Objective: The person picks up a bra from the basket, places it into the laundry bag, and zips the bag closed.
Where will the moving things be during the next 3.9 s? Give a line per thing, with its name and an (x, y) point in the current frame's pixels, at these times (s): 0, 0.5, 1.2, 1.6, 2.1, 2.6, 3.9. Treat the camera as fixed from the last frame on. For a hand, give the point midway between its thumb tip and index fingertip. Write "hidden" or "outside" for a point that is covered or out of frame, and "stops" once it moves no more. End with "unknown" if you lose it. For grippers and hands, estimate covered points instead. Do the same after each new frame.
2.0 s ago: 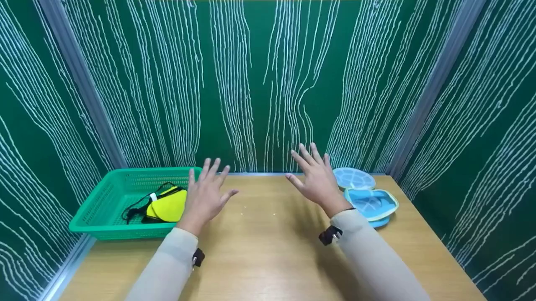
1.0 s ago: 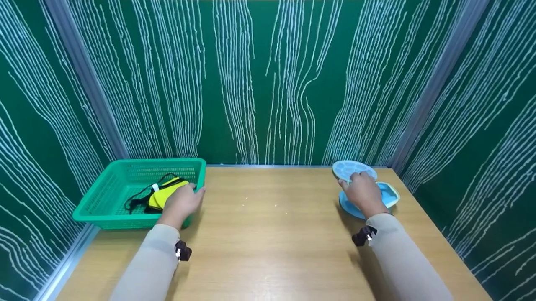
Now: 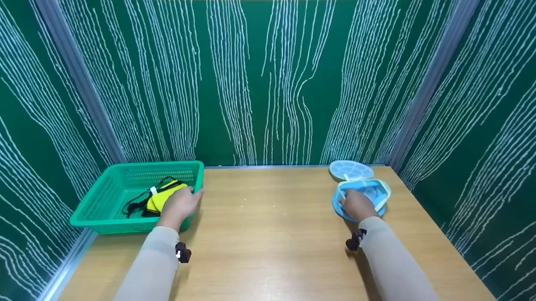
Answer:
blue mesh laundry bag: (363, 193) (351, 196) (341, 196) (335, 197) (321, 197) (309, 199) (289, 203)
right hand: (351, 198) (344, 197) (333, 201) (325, 203) (313, 204) (302, 207) (281, 214)

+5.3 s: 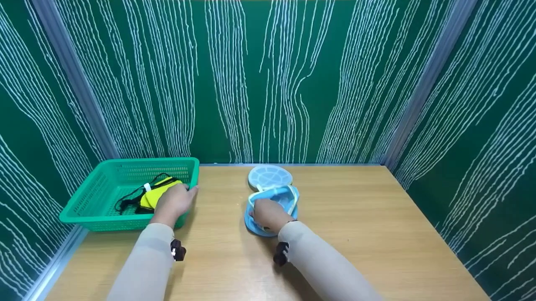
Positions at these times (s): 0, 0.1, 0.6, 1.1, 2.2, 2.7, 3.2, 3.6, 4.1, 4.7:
yellow bra with black straps: (157, 195) (157, 195) (157, 195) (157, 195) (167, 190) (166, 188) (164, 178) (170, 160) (190, 135) (243, 125)
left hand: (206, 192) (206, 190) (204, 188) (204, 186) (182, 203) (177, 198) (172, 188) (177, 164) (197, 138) (249, 130)
right hand: (264, 215) (265, 215) (267, 196) (288, 183) (305, 194) (307, 194) (305, 188) (303, 188) (303, 188) (298, 189)

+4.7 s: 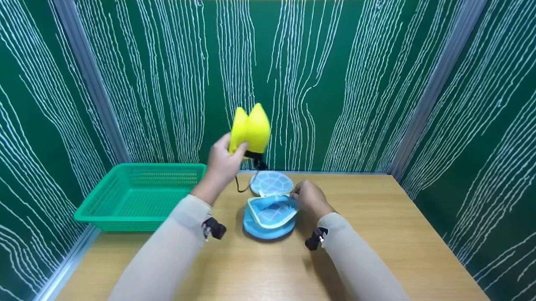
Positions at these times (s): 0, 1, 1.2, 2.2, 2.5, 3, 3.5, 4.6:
yellow bra with black straps: (250, 132) (279, 204) (282, 206) (278, 203) (275, 205) (267, 208) stops
left hand: (255, 138) (287, 199) (288, 206) (282, 212) (283, 210) (260, 192) (252, 207) (256, 196)
right hand: (303, 197) (303, 195) (302, 196) (302, 190) (305, 190) (301, 190) (278, 199) (277, 210)

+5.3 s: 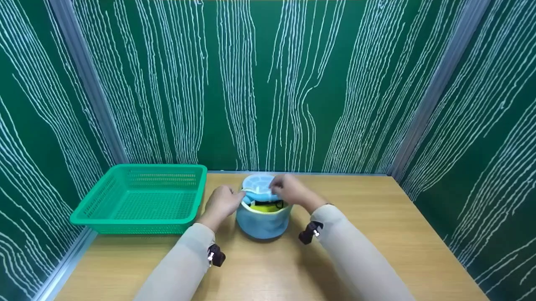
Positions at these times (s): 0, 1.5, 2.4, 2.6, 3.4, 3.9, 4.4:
right hand: (282, 188) (296, 181) (299, 169) (299, 170) (297, 174) (297, 195) (300, 202)

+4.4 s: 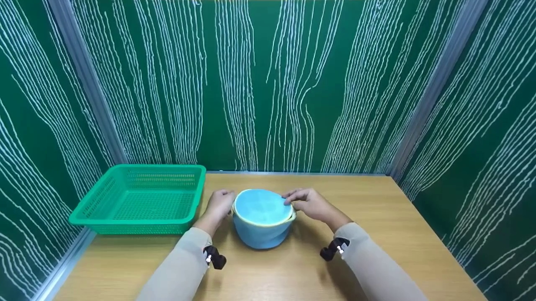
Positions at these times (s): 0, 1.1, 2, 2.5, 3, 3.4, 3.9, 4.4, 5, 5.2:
left hand: (247, 193) (268, 187) (265, 186) (263, 187) (258, 187) (254, 187) (265, 184) (276, 184) (272, 186) (268, 185)
right hand: (299, 202) (291, 185) (284, 190) (286, 190) (289, 189) (293, 190) (291, 185) (286, 183) stops

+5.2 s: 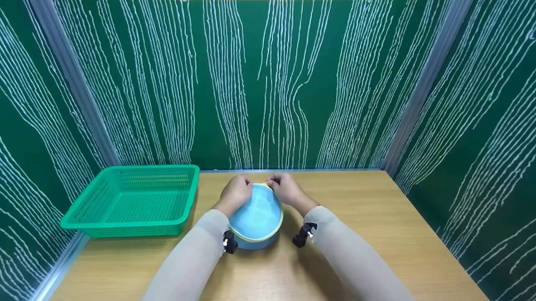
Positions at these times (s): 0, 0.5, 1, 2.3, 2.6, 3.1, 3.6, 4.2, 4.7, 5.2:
left hand: (262, 183) (249, 187) (255, 188) (260, 185) (259, 186) (248, 186) (251, 181) (269, 182) (265, 184) (253, 185)

